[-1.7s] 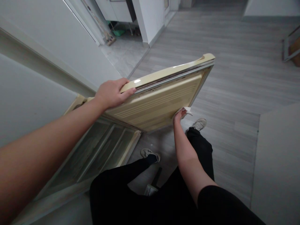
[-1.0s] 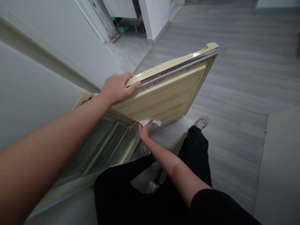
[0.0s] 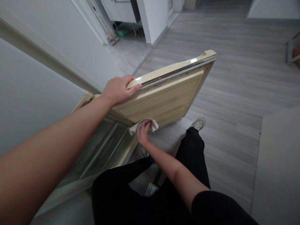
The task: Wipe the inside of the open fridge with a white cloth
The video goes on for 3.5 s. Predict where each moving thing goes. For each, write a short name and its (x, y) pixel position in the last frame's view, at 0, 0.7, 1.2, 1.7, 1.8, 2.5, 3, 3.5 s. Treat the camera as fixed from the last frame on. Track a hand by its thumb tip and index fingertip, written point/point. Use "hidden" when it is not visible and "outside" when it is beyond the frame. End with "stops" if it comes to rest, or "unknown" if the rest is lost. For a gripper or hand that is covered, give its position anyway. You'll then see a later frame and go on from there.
white cloth: (144, 125) (151, 120) (156, 116) (188, 90) (185, 91) (203, 82) (206, 110) (206, 112)
small freezer door with ribbed cream lining: (163, 95) (163, 99) (163, 100) (160, 103) (159, 103) (154, 113) (154, 127) (159, 129)
left hand: (141, 86)/(135, 84) (141, 89)/(136, 88) (141, 91)/(136, 88) (141, 90)/(136, 89) (141, 90)/(136, 89) (141, 88)/(134, 90) (149, 181)/(146, 169) (161, 194)/(156, 182)

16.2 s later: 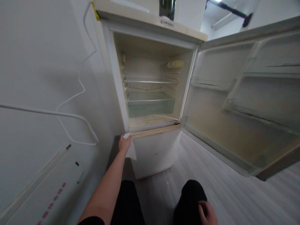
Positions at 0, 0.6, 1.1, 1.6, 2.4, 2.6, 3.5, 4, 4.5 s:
white cloth: (130, 146) (146, 196) (164, 207) (164, 213) (164, 220) (165, 219) (162, 216) (167, 178) (163, 187)
small freezer door with ribbed cream lining: (156, 153) (163, 163) (190, 182) (206, 173) (208, 169) (208, 171) (209, 163) stops
left hand: (131, 136)/(128, 137) (148, 192)/(145, 188) (167, 201)/(163, 189) (168, 203)/(165, 196) (168, 210)/(166, 206) (169, 208)/(167, 204) (162, 192)/(165, 200) (161, 174)/(166, 169) (164, 177)/(164, 174)

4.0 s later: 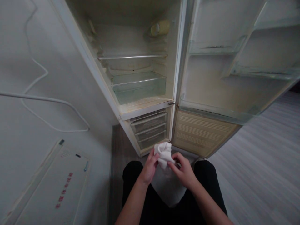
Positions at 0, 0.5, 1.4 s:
white cloth: (164, 154) (160, 161) (169, 168)
left hand: (157, 152)/(162, 146) (160, 153)/(160, 151) (161, 157)/(160, 153)
right hand: (169, 162)/(171, 162) (165, 161)/(165, 160) (171, 154)/(172, 160)

